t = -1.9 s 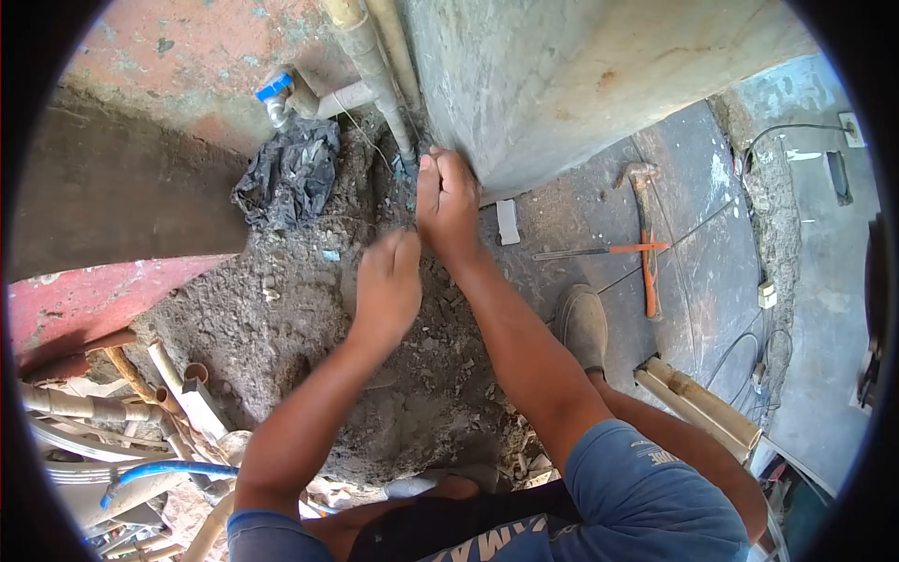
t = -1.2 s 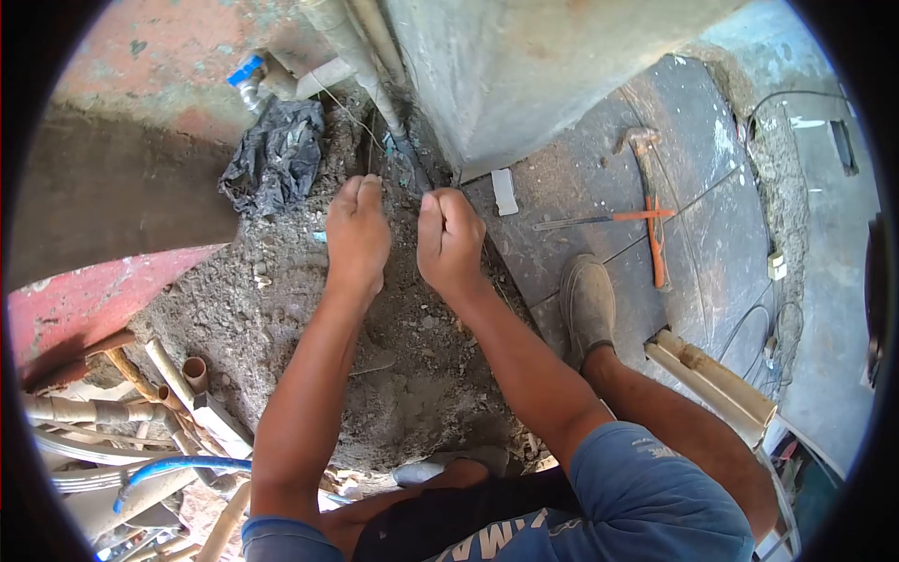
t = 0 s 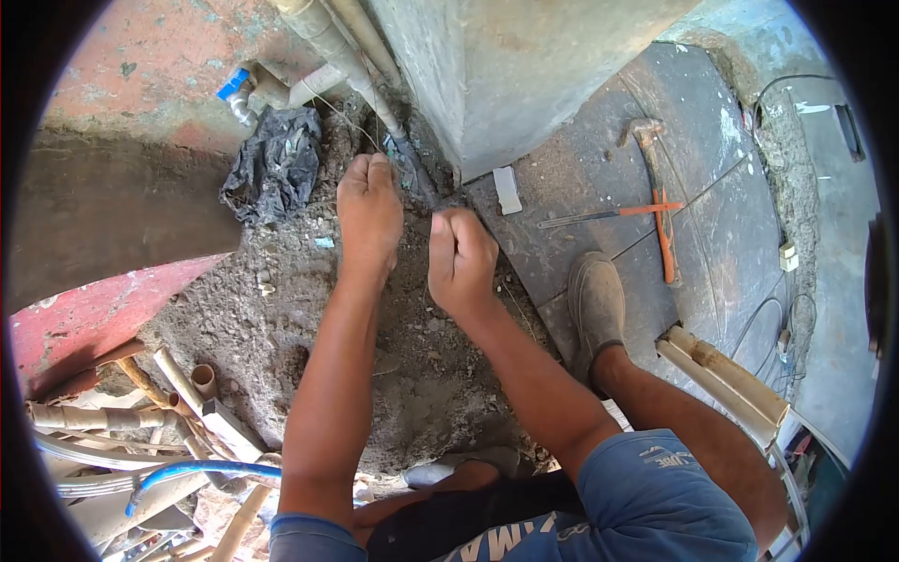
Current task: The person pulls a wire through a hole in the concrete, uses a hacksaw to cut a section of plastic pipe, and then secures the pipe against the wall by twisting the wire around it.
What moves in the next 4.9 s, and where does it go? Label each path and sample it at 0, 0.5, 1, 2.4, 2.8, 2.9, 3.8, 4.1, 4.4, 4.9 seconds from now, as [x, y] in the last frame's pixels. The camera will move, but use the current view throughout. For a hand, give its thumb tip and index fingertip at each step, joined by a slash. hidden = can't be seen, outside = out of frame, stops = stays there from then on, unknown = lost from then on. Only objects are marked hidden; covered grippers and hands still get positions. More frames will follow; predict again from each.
thin wire: [379, 143] [393, 158] [394, 153] [431, 195] [428, 203] [427, 206] [435, 225] [417, 230] [454, 262] [442, 267]
left hand: [379, 154]/[394, 173] [371, 150]/[386, 154] [378, 161]/[382, 144] [387, 163]/[401, 162] [393, 186]/[404, 184] [392, 189]/[402, 187] [397, 161]/[408, 167] [389, 161]/[406, 176] [415, 146]/[426, 159] [410, 167]/[427, 175]
right hand: [434, 219]/[443, 232] [423, 175]/[433, 198] [401, 162]/[423, 190] [459, 223]/[472, 261] [466, 211]/[452, 213] [461, 218]/[449, 219] [448, 281]/[446, 280] [433, 310]/[442, 303] [503, 359]/[500, 332] [475, 416]/[467, 410]

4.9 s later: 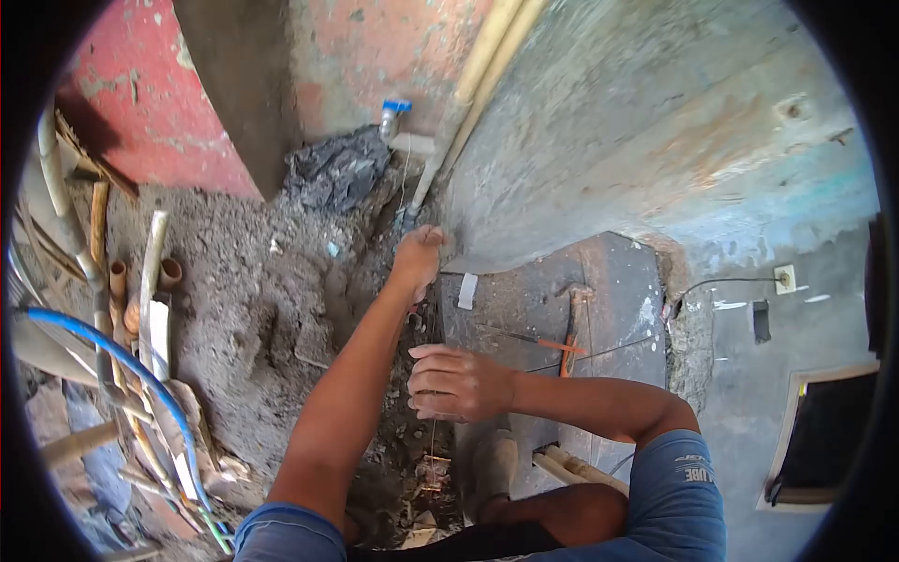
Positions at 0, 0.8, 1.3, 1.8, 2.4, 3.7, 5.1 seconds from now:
thin wire: [438, 302] [444, 308] [434, 292] [409, 282] [419, 277] [396, 306] [415, 278]
left hand: [438, 236]/[445, 247] [427, 250]/[429, 264] [424, 303]/[428, 319] [401, 303]/[399, 332] [409, 294]/[402, 327] [380, 333]/[377, 364] [401, 295]/[396, 324]
right hand: [422, 409]/[423, 398] [449, 369]/[462, 368] [446, 308]/[454, 312] [435, 305]/[445, 309] [451, 299]/[463, 303] [446, 258]/[456, 267] [444, 304]/[453, 311]

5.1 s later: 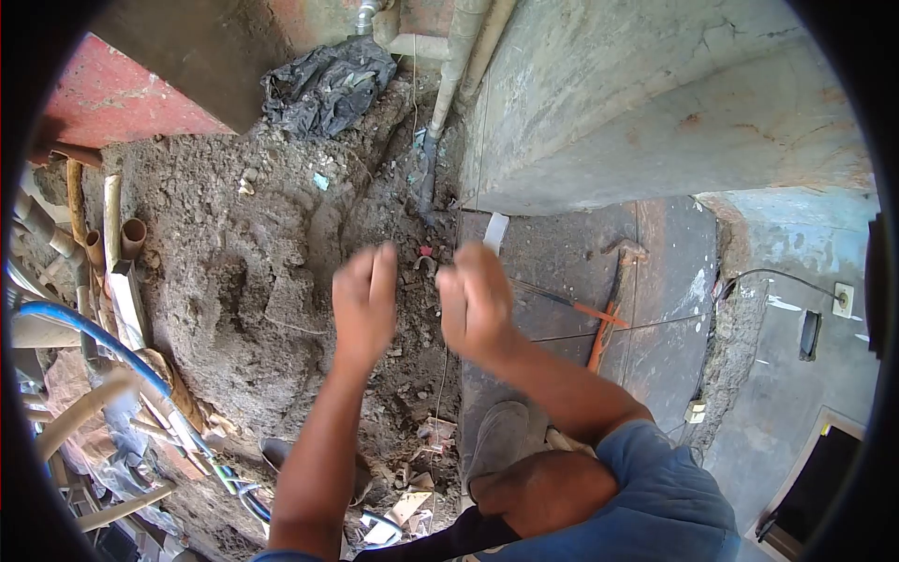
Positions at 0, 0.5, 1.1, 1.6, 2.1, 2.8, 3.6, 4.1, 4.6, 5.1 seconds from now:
thin wire: [406, 226] [427, 232] [432, 242] [429, 257] [444, 254] [412, 250] [448, 281] [448, 296] [449, 294] [446, 276]
left hand: [388, 248]/[382, 286] [417, 269]/[420, 302] [419, 276]/[413, 310] [425, 279]/[413, 311] [429, 230]/[423, 261] [399, 279]/[406, 315] [430, 172]/[420, 209] [423, 168]/[421, 204] [409, 168]/[407, 211] [415, 212]/[413, 251]
right hand: [440, 270]/[454, 280] [417, 245]/[433, 254] [438, 241]/[458, 257] [436, 238]/[450, 253] [444, 290]/[452, 304] [433, 234]/[446, 253] [448, 366]/[451, 378] [445, 373]/[462, 385] [445, 372]/[462, 383] [449, 324]/[463, 340]

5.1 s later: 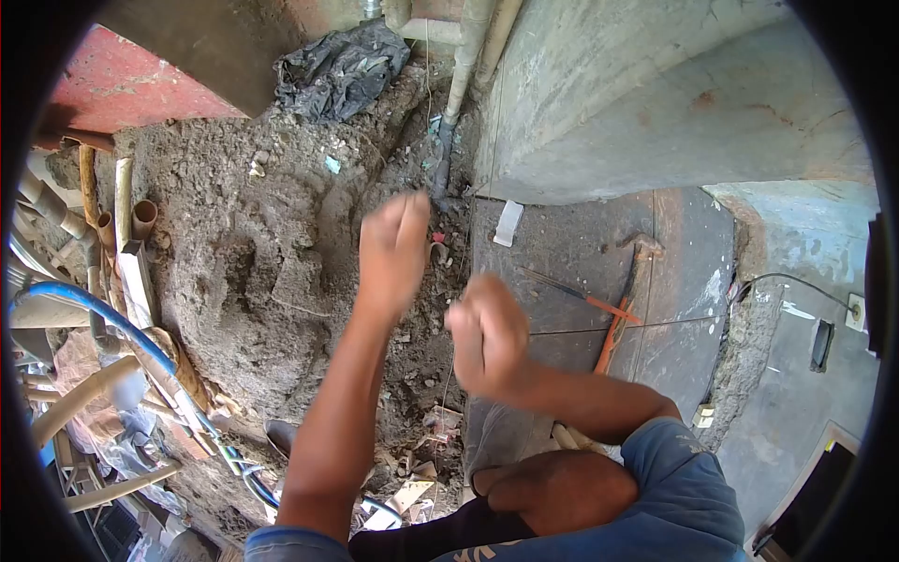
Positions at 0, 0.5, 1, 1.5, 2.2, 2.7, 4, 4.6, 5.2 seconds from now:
thin wire: [452, 260] [429, 222] [432, 243] [453, 218] [427, 251] [441, 221] [439, 300] hidden hidden
left hand: [423, 195]/[420, 234] [417, 259]/[414, 296] [426, 278]/[422, 314] [450, 231]/[437, 258] [415, 291]/[416, 327] [435, 259]/[424, 291] [446, 306]/[447, 309] [452, 295]/[453, 296] [455, 302]/[458, 313]
right hand: [452, 309]/[467, 326] [461, 241]/[473, 261] [461, 215]/[470, 234] [457, 283]/[462, 302] [460, 196]/[475, 221] [448, 243]/[462, 264] [430, 175]/[433, 199] [418, 220]/[432, 243] [415, 200]/[434, 226]

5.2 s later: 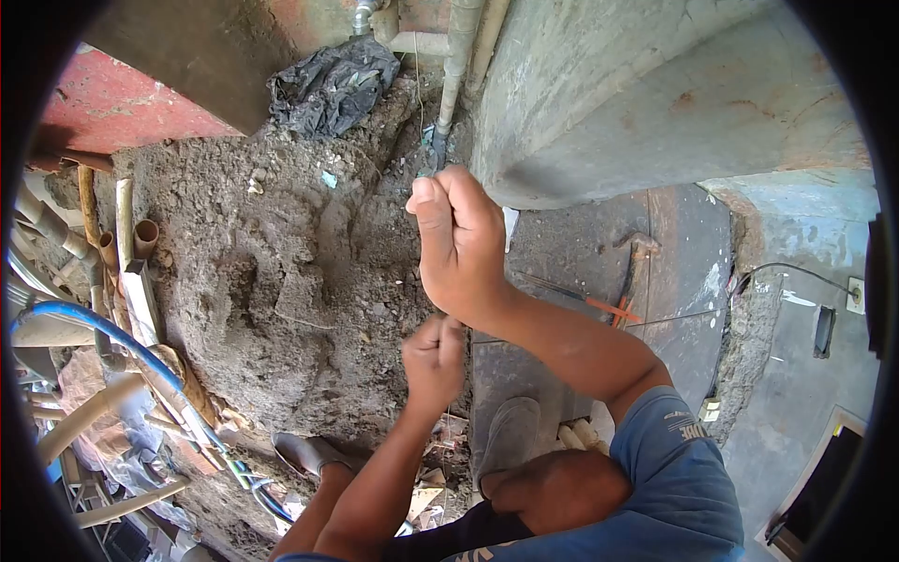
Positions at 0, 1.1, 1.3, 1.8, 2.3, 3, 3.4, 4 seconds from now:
thin wire: hidden hidden hidden hidden hidden [424, 312] [447, 350] [447, 350]
left hand: [454, 310]/[458, 320] [457, 306]/[468, 301] [435, 266]/[432, 283] [457, 313]/[445, 309] [452, 339]/[464, 336] [414, 373]/[410, 375] [386, 437]/[371, 400] outside
right hand: [411, 213]/[430, 237] [391, 252]/[418, 272] [386, 299]/[416, 316] [389, 220]/[407, 243] [378, 265]/[410, 285] [398, 514]/[412, 495] [598, 472]/[610, 459] [695, 377]/[696, 379]

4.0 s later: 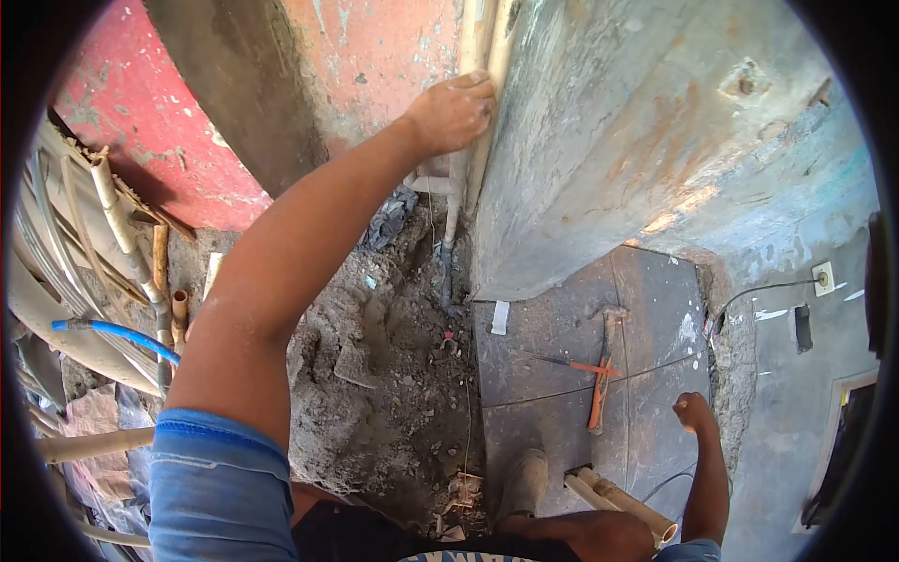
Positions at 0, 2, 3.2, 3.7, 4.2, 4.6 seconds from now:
orange hacksaw blade: [570, 364] hidden hidden hidden [459, 268] [449, 264]

